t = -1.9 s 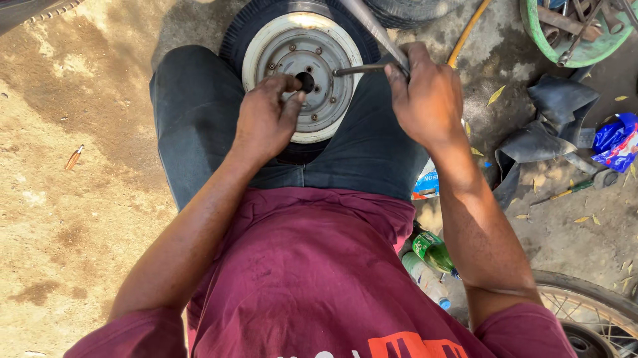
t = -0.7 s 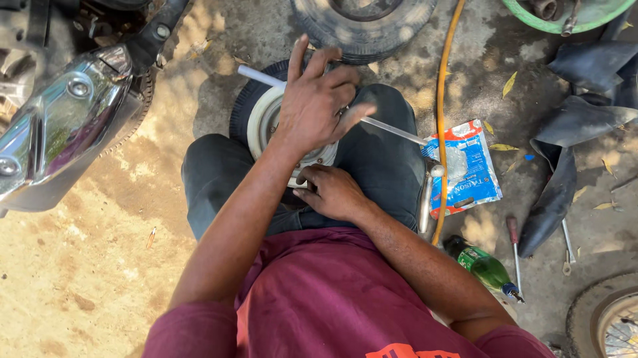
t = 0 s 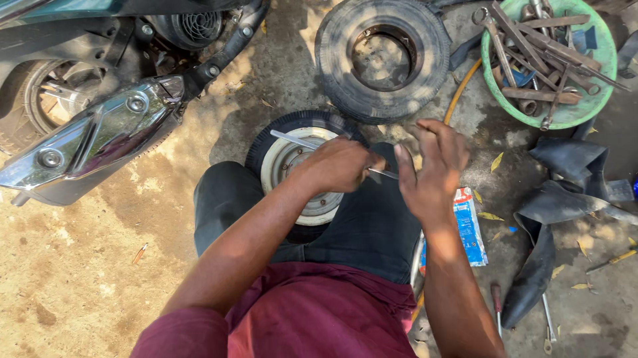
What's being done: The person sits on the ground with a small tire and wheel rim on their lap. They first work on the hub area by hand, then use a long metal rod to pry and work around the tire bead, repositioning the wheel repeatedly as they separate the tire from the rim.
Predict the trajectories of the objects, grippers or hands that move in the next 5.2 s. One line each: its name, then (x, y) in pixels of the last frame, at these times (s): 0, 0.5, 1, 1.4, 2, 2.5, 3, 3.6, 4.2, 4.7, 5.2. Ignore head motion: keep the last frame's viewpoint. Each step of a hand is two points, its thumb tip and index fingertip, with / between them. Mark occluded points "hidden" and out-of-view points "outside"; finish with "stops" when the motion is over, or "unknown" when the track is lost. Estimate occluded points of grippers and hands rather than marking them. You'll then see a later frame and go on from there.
metal T-handle socket wrench: (339, 157) (343, 150) (367, 155) (340, 153) (347, 141) (340, 154) (347, 140) (333, 145) (328, 138) (331, 137) (338, 115)
left hand: (364, 177)/(376, 161) (373, 153)/(392, 137) (382, 149)/(391, 123) (376, 122)/(373, 83) (383, 131)/(394, 104) (374, 166)/(386, 144) (383, 149)/(392, 137) (358, 152)/(384, 142) (371, 117)/(375, 95) (358, 135)/(371, 107) (344, 182)/(334, 141)
right hand: (400, 153)/(408, 144) (385, 177)/(396, 161) (353, 194)/(365, 199) (329, 208)/(339, 210) (388, 166)/(393, 183) (412, 146)/(415, 145) (390, 164)/(402, 163) (382, 163)/(392, 159) (341, 192)/(359, 178) (552, 52)/(581, 21) (333, 104)/(342, 94)

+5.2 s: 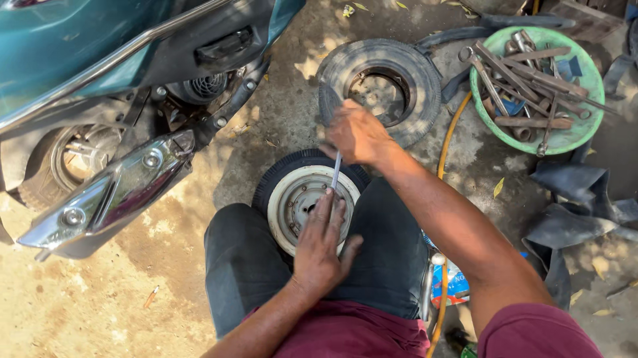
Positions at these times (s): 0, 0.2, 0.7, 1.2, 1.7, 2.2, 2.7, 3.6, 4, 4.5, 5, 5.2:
metal T-handle socket wrench: (339, 159) (362, 174) (359, 197) (350, 210) (350, 207) (353, 192) (296, 206) (292, 253) (287, 262) (283, 222) (296, 209) (298, 205)
left hand: (348, 226)/(336, 189) (294, 139)/(287, 113) (316, 177)/(315, 173) (311, 182)/(313, 180) (280, 185)/(297, 184) (261, 192)/(272, 196) (283, 215)/(281, 200) (293, 230)/(298, 227) (293, 232)/(295, 223) (292, 212)/(278, 185) (313, 208)/(310, 199) (306, 193)/(300, 178)
right hand: (334, 149)/(341, 140) (384, 167)/(399, 163) (465, 31)/outside (356, 194)/(367, 167) (340, 213)/(349, 202) (337, 197)/(348, 189) (289, 214)/(303, 207) (285, 260)/(286, 250) (283, 273)/(279, 256) (302, 225)/(297, 215) (334, 181)/(328, 184) (354, 148)/(336, 155)

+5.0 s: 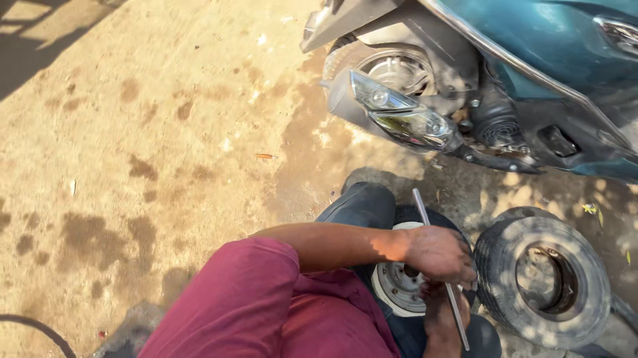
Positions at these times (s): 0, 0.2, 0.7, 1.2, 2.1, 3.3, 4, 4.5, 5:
metal T-handle socket wrench: (441, 268) (443, 269) (431, 267) (430, 286) (415, 274) (403, 277) (450, 256) (436, 259) (419, 275)
left hand: (453, 286)/(460, 280) (462, 273)/(474, 261) (446, 301)/(466, 314) (475, 287)/(512, 250) (467, 273)/(471, 263) (426, 304)/(436, 297) (433, 263)/(447, 271) unknown
right hand: (451, 281)/(441, 275) (524, 299)/(500, 281) (513, 296)/(524, 298) (447, 296)/(454, 296) (444, 296)/(448, 296) (463, 252)/(466, 256) (503, 254)/(507, 251) (436, 312)/(427, 327) (384, 289)/(385, 307)

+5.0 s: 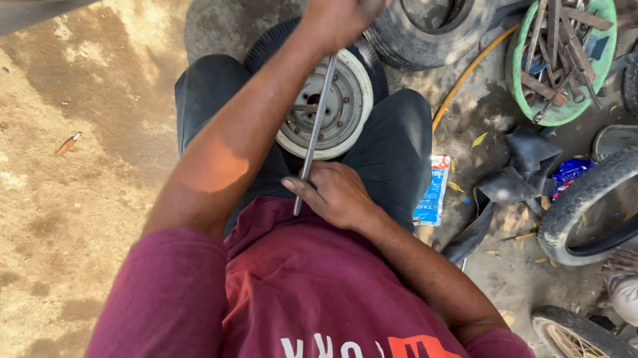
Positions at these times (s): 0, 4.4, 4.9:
metal T-handle socket wrench: (321, 109) (325, 67) (342, 44)
left hand: outside/(384, 4) (390, 83)/(391, 65) (399, 46)/(407, 39)
right hand: (292, 177)/(310, 183) (422, 9)/(420, 29) (449, 38)/(458, 29)

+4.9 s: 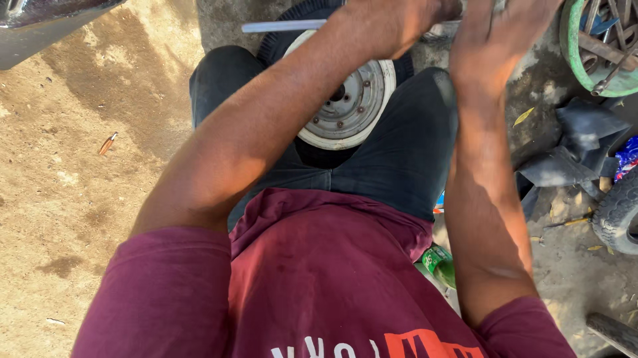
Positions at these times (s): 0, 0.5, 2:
metal T-handle socket wrench: (354, 27) hidden (357, 68)
right hand: (473, 11)/outside (387, 77)/(399, 53) (342, 20)/outside

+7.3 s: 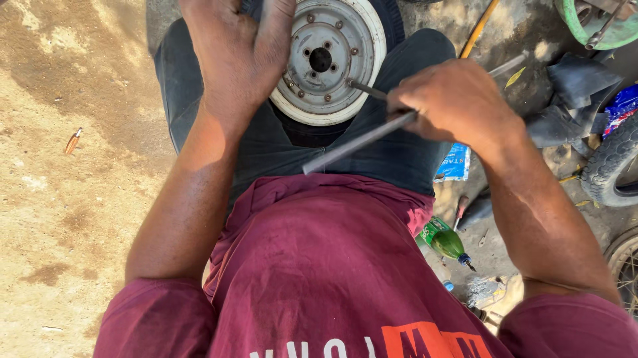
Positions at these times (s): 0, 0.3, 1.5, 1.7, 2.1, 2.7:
metal T-handle socket wrench: (414, 116) (397, 111) (351, 120) (346, 128) (328, 175) (343, 91)
small dark spanner: hidden hidden hidden hidden (371, 148) (444, 209)
left hand: outside/(291, 2) (364, 76)/(348, 65) (221, 43)/(213, 47) (249, 60)/(234, 39) (373, 115)/(403, 64) (369, 100)/(407, 48)
right hand: (402, 115)/(402, 105) (389, 115)/(380, 99) (351, 133)/(365, 134) (343, 131)/(358, 132) (385, 161)/(372, 150) (443, 208)/(430, 199)

